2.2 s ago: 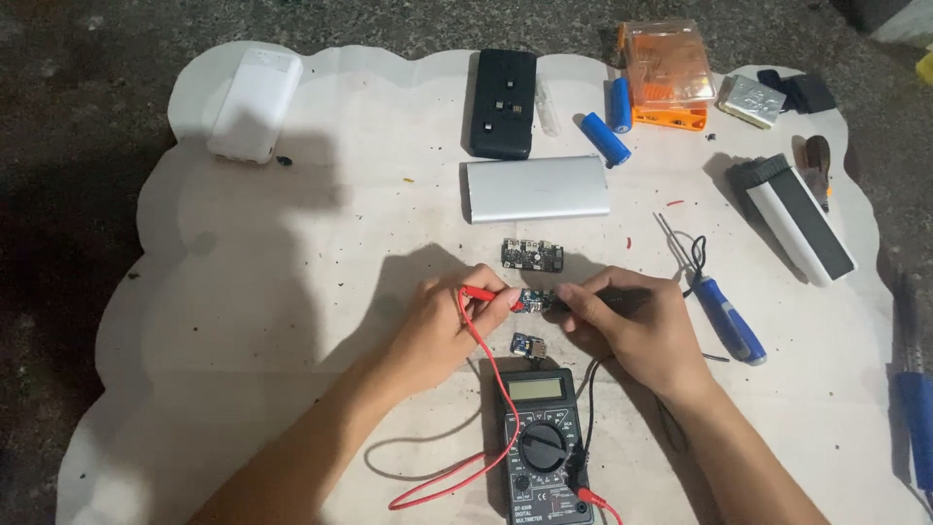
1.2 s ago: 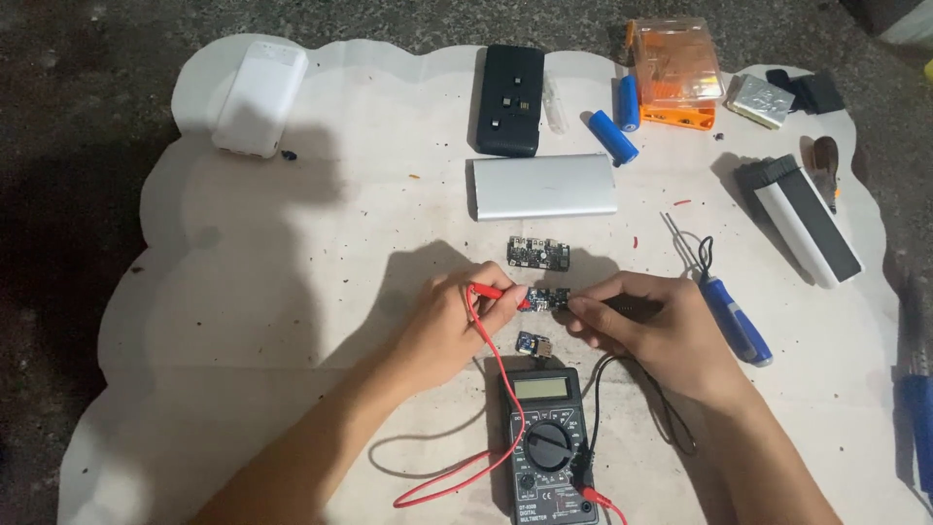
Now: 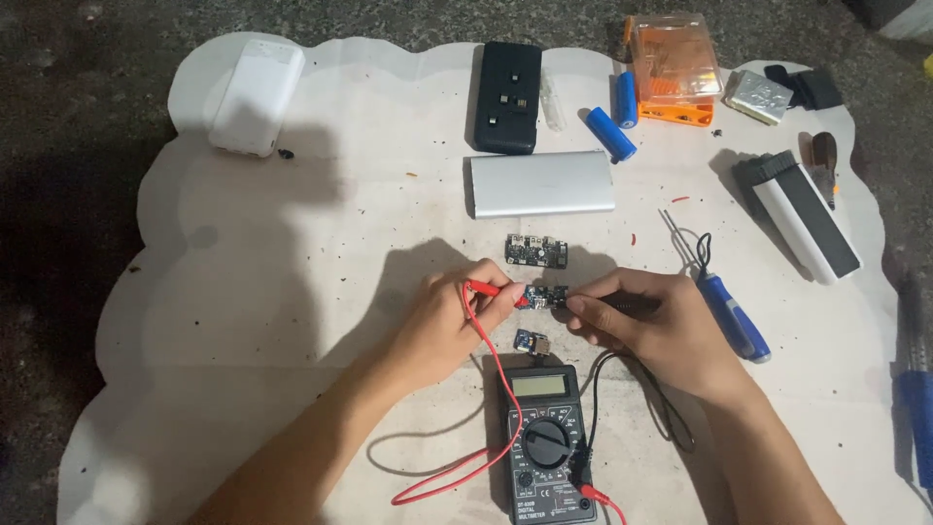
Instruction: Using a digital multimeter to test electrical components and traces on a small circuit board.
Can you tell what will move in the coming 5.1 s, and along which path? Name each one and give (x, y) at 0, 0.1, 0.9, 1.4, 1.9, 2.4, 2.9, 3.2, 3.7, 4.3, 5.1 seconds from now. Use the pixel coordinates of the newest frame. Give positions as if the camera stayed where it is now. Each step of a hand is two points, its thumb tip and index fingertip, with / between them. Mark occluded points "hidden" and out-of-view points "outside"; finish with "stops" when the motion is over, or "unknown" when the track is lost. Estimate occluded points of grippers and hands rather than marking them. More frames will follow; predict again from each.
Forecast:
black multimeter probe: (614, 300) (614, 301) (616, 301) (616, 301) (617, 298) (622, 299) (626, 300) (627, 299) (631, 294) (624, 295) (615, 298)
right hand: (571, 310)/(565, 306) (571, 311)/(567, 305) (570, 309)/(567, 303) (572, 310)/(569, 304) (575, 308)/(568, 302) (583, 312)/(581, 300) (585, 309)/(577, 302) (587, 308)/(581, 303) (595, 306)/(590, 301) (585, 306)/(580, 299) (580, 309)/(575, 302)

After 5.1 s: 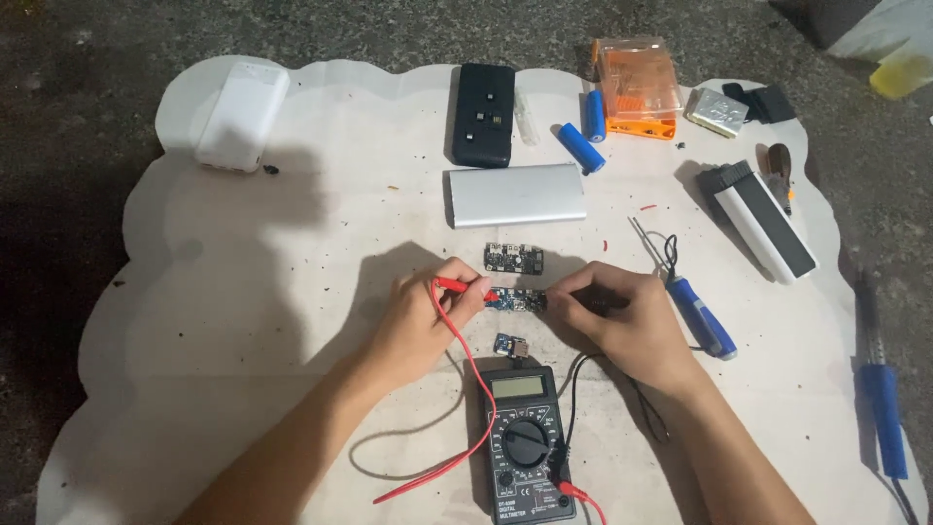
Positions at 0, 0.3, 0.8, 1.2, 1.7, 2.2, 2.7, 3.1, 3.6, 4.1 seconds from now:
black multimeter probe: (588, 298) (577, 302) (585, 298) (573, 301) (577, 299) (578, 300) (608, 275) (587, 274) (587, 273) (566, 290)
left hand: (485, 285)/(477, 301) (486, 287)/(478, 303) (485, 288)/(479, 304) (486, 288)/(480, 300) (487, 288)/(481, 300) (492, 295)/(488, 307) (492, 294)/(488, 300) (496, 289)/(494, 295) (480, 282)/(481, 287) (470, 276)/(466, 290)
right hand: (555, 310)/(551, 303) (543, 305)/(540, 299) (553, 298)/(547, 291) (537, 305)/(531, 298) (546, 301)/(540, 294) (544, 302)/(537, 294) (575, 279)/(572, 263) (559, 286)/(552, 292) (567, 272)/(558, 283) (545, 286)/(532, 293)

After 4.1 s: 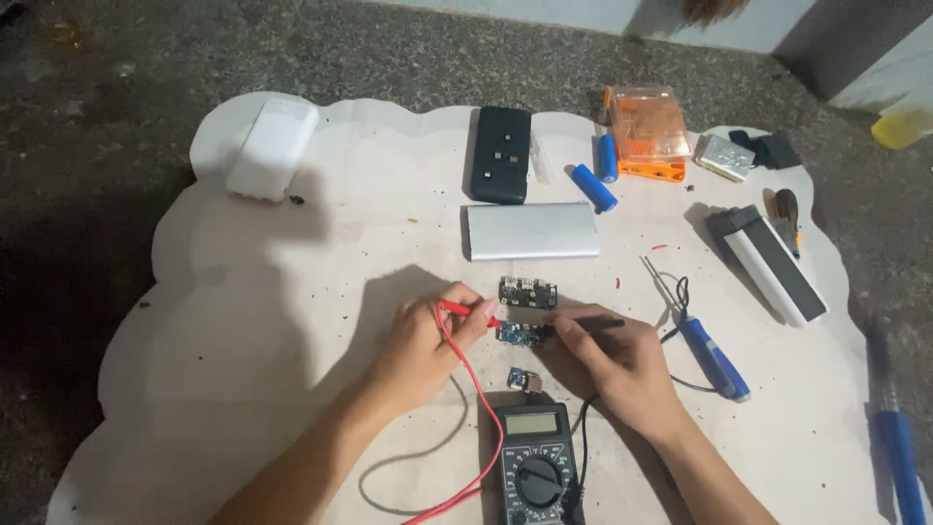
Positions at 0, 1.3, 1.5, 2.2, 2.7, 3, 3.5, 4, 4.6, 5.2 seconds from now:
black multimeter probe: (582, 325) (569, 328) (567, 328) (569, 329) (567, 327) (568, 329) (566, 331) (569, 332) (602, 313) (590, 323)
right hand: (561, 321)/(548, 326) (547, 324)/(530, 320) (548, 328)/(532, 321) (550, 321)/(532, 318) (551, 322)/(532, 322) (549, 321)/(532, 321) (545, 328)/(529, 327) (548, 328)/(533, 323) (587, 304)/(572, 310) (565, 315)/(556, 318)

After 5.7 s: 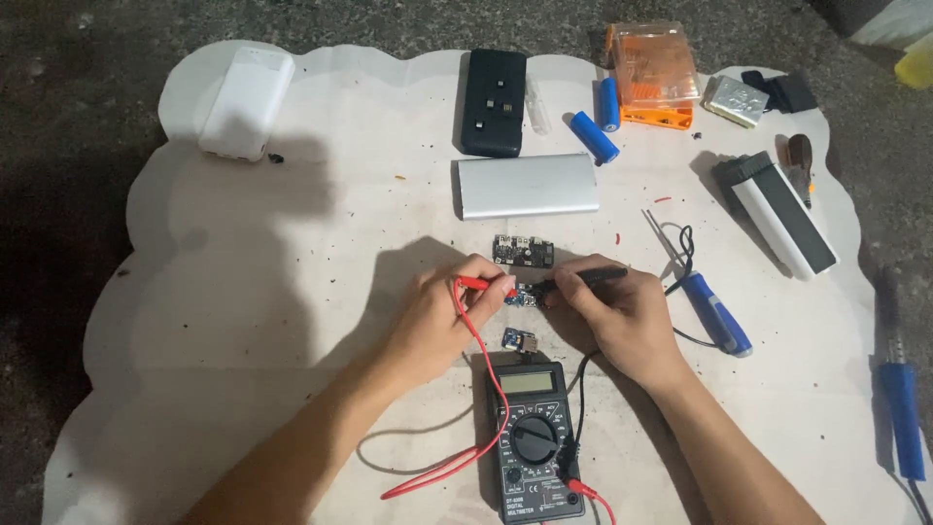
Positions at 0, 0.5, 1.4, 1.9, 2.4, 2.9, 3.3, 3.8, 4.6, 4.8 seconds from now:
black multimeter probe: (583, 279) (589, 279) (589, 279) (584, 281) (451, 318) (615, 273) (599, 287) stops
left hand: (505, 282)/(505, 292) (504, 284)/(502, 290) (502, 283)/(500, 290) (502, 283)/(500, 291) (484, 328)/(491, 332) (501, 287)/(499, 291) (507, 290)/(507, 291) (504, 287)/(505, 290) (491, 277)/(489, 289) (497, 281)/(492, 293)
right hand: (558, 275)/(548, 276) (568, 271)/(559, 280) (566, 272)/(557, 281) (563, 275)/(555, 285) (445, 329)/(376, 302) (599, 256)/(577, 280) (576, 273)/(560, 287) stops

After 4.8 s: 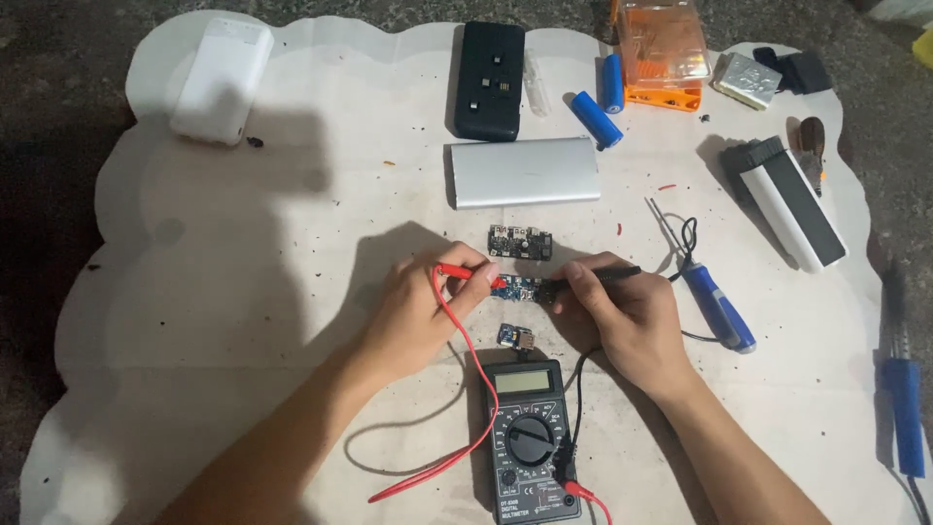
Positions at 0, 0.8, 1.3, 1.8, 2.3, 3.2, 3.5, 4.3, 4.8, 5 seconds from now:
red multimeter probe: (471, 276) (469, 274) (466, 275) (467, 276) (467, 277) (469, 278) (473, 285) (471, 284) (487, 295) (483, 296)
left hand: (493, 271)/(488, 283) (493, 269)/(488, 281) (492, 269)/(484, 282) (490, 275)/(486, 279) (489, 273)/(487, 276) (494, 275)/(491, 277) (497, 281)/(494, 284) (494, 279)/(490, 287) (507, 293)/(507, 296) (505, 294)/(505, 291)
right hand: (575, 260)/(558, 282) (571, 266)/(555, 287) (571, 260)/(555, 282) (584, 259)/(562, 280) (580, 263)/(559, 280) (581, 261)/(561, 276) (567, 266)/(549, 293) stops

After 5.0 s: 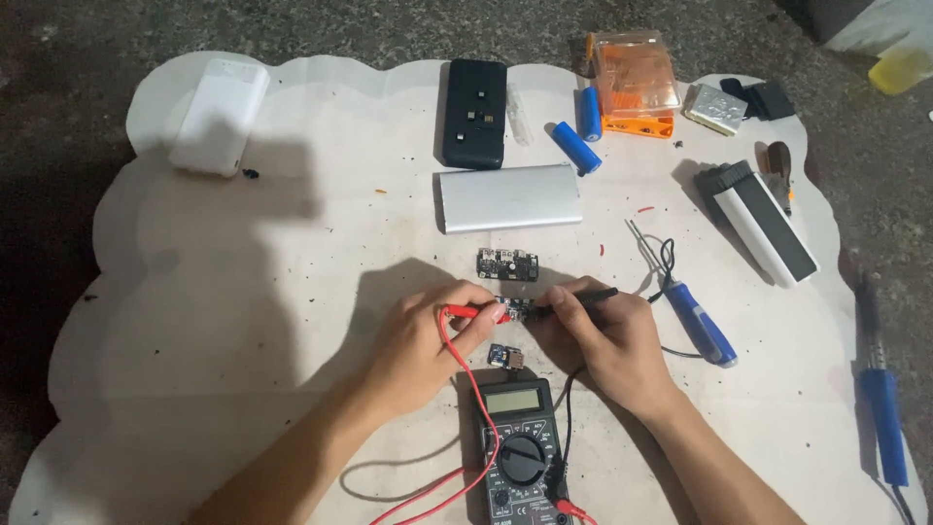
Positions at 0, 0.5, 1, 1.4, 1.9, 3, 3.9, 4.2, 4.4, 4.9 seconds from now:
red multimeter probe: (475, 314) (478, 314) (477, 311) (479, 311) (478, 310) (462, 302) stops
black multimeter probe: (574, 300) (577, 302) (570, 305) (577, 296) (574, 314) (576, 302) (582, 299) (590, 293) stops
left hand: (496, 311)/(497, 309) (497, 308)/(500, 308) (498, 306)/(498, 311) (498, 307)/(498, 314) (496, 311)/(487, 320) (489, 301)/(482, 313) (480, 289)/(471, 309) stops
right hand: (552, 288)/(539, 312) (551, 288)/(539, 310) (546, 293)/(538, 315) (546, 292)/(538, 325) (542, 306)/(537, 317) (544, 297)/(538, 312) (554, 287)/(547, 310) (563, 279)/(556, 309) (572, 276)/(561, 301) (573, 276)/(559, 299)

